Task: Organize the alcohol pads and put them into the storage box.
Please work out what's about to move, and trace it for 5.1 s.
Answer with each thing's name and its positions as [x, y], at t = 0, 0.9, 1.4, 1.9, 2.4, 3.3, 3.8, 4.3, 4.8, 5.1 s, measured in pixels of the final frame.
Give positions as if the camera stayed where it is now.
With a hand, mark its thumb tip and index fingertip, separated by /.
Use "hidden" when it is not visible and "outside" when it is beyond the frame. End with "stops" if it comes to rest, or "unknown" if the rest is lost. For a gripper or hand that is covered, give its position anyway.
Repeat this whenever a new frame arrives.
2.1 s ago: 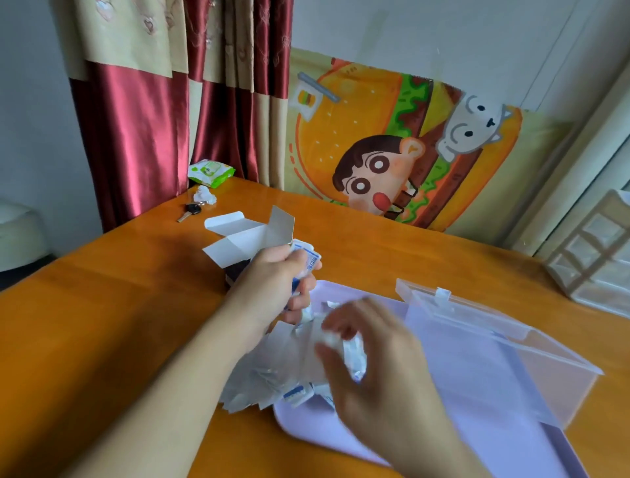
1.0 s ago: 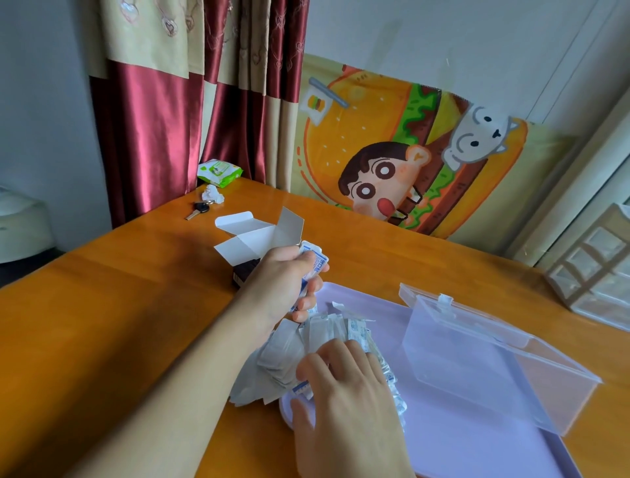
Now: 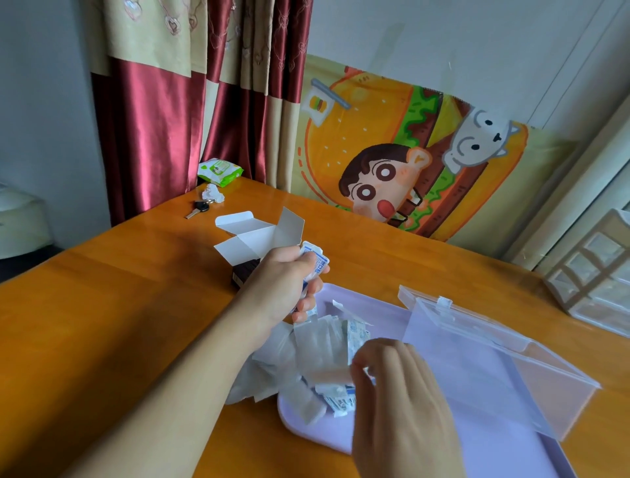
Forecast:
stack of blue-and-white pad packets: [312, 265] [356, 286] [314, 271] [309, 271] [312, 270] [369, 311] [367, 305] [404, 339] [444, 319] [448, 315]
left hand: [309, 254]/[324, 273] [359, 288]/[375, 300] [324, 260]/[333, 273] [316, 257]/[327, 272] [319, 259]/[328, 274] [369, 256]/[398, 304] [376, 287]/[394, 302] [398, 290]/[409, 296] [443, 336]/[430, 304] [437, 346]/[446, 300]
right hand: [367, 367]/[360, 377] [359, 316]/[345, 329] [407, 392]/[372, 348] [354, 392]/[357, 356] [354, 402]/[367, 396] [408, 320]/[397, 330] [402, 336]/[402, 339] [400, 348]/[381, 351] [421, 342]/[423, 343] [453, 319]/[436, 327]

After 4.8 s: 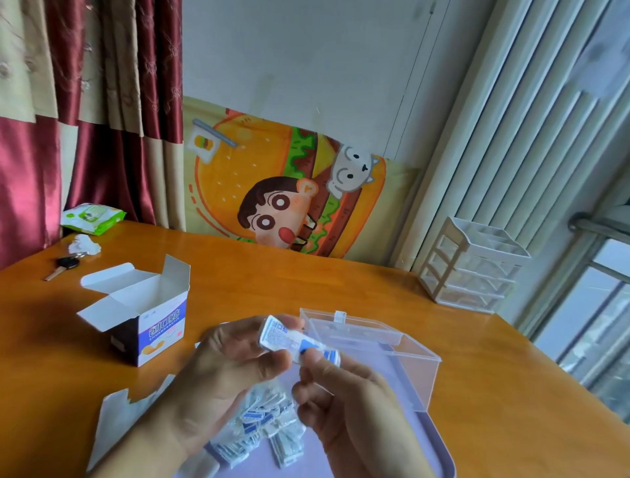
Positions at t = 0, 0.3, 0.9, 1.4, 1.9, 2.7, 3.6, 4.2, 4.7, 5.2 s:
stack of blue-and-white pad packets: [298, 345] [309, 338] [303, 345] [293, 344] [311, 330] [324, 364] [325, 376] stops
stack of pale printed pad packets: hidden hidden hidden hidden hidden hidden hidden [142, 427] [139, 392] [199, 341]
left hand: [296, 361]/[299, 330] [306, 367]/[309, 325] [296, 362]/[308, 331] [280, 339]/[302, 338] [296, 345]/[308, 341] [322, 417]/[339, 386] [301, 358]/[313, 345] [147, 309]/[155, 332] [134, 302]/[145, 325] [201, 345]/[208, 339]
right hand: [287, 368]/[290, 369] [323, 337]/[310, 348] [327, 346]/[309, 350] [312, 338]/[298, 341] [315, 329]/[314, 356] [324, 370]/[338, 378] [350, 329]/[347, 344] [167, 464]/[138, 409] [159, 380]/[127, 389] [219, 336]/[203, 335]

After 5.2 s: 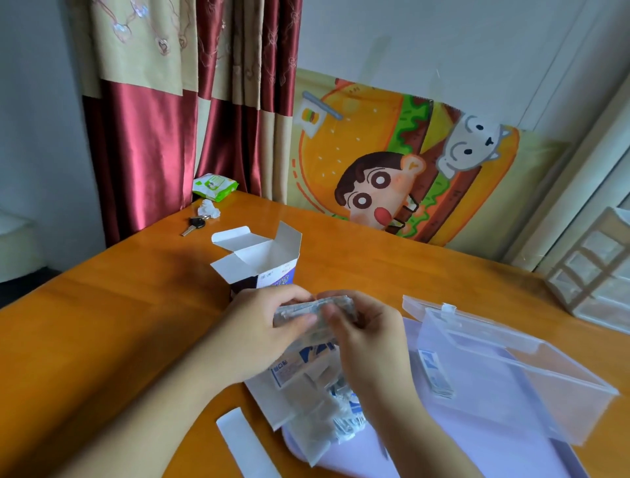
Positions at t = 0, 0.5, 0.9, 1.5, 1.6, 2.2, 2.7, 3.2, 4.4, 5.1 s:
stack of pale printed pad packets: [313, 309] [295, 291] [321, 315] [320, 317] [320, 316] [328, 319] [329, 320] [325, 320] [326, 327] [322, 315]
left hand: [315, 314]/[321, 309] [286, 289]/[291, 299] [324, 320]/[316, 328] [320, 315]/[319, 310] [320, 315]/[319, 306] [317, 306]/[322, 310] [323, 318]/[331, 317] [327, 328]/[330, 316] [322, 322]/[332, 329] [326, 322]/[344, 317]
right hand: [331, 308]/[318, 304] [319, 327]/[325, 320] [343, 303]/[348, 317] [338, 317]/[343, 318] [338, 316]/[342, 320] [341, 321]/[349, 341] [344, 317]/[352, 337] [341, 317]/[348, 333] [331, 324]/[360, 298] [338, 320]/[328, 296]

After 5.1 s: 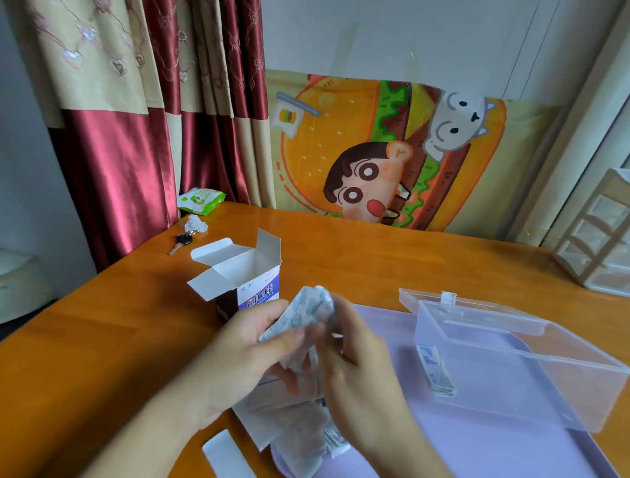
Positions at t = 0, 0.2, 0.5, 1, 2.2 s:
stack of pale printed pad packets: [300, 323] [296, 332] [287, 336] [229, 294] [238, 303]
white pad packet with pale print: [227, 456] [227, 456] [227, 456] [227, 456] [283, 345]
right hand: [319, 326]/[304, 303] [305, 332]/[315, 280] [260, 394]/[290, 281] [267, 415]/[248, 364] [331, 310]/[327, 328]

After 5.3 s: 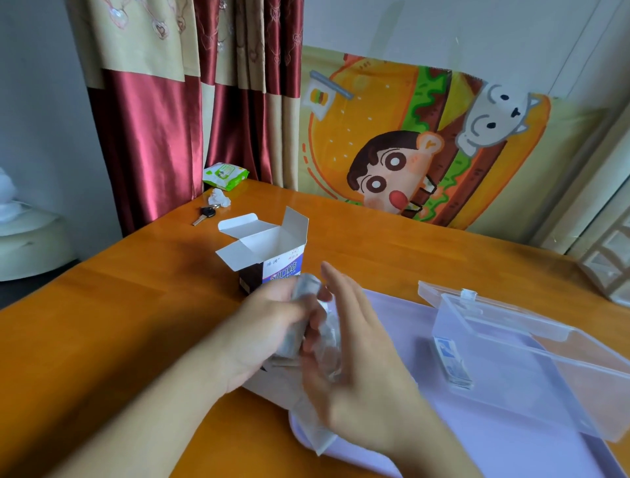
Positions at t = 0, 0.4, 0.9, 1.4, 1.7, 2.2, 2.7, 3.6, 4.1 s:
stack of pale printed pad packets: [298, 315] [265, 287] [263, 283] [265, 280] [275, 282] [277, 284] [279, 283] [282, 307] [267, 297]
pad packet with blue label: hidden [300, 358] [316, 354] [320, 384] [324, 398] stops
pad packet with blue label: hidden hidden hidden [300, 347] [300, 347] [315, 335] [335, 323] [359, 287] [330, 353]
left hand: [324, 304]/[331, 304] [274, 257]/[288, 273] [272, 251]/[287, 270] [276, 257]/[292, 276] [285, 263]/[296, 284] [290, 267]/[299, 287] [288, 262]/[298, 288] [300, 293]/[316, 294] [286, 263]/[297, 281]
right hand: [307, 356]/[322, 267] [321, 338]/[319, 318] [338, 340]/[323, 339] [350, 348]/[328, 355] [339, 327]/[330, 320] [328, 339]/[328, 341] [347, 324]/[346, 316] [380, 308]/[375, 302] [380, 340]/[344, 345]

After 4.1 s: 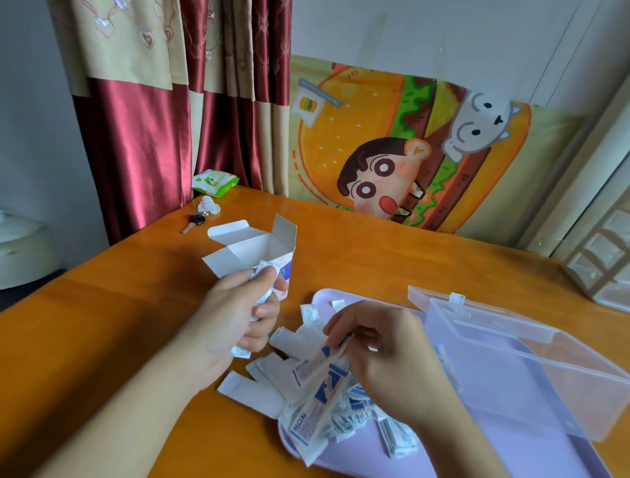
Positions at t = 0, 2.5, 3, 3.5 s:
stack of pale printed pad packets: [255, 306] [289, 333] [285, 329] [284, 329]
pad packet with blue label: [318, 362] [309, 386] hidden hidden
right hand: [369, 347]/[332, 353] [332, 327]/[304, 314] [304, 354]/[306, 260] [265, 368]/[288, 275]

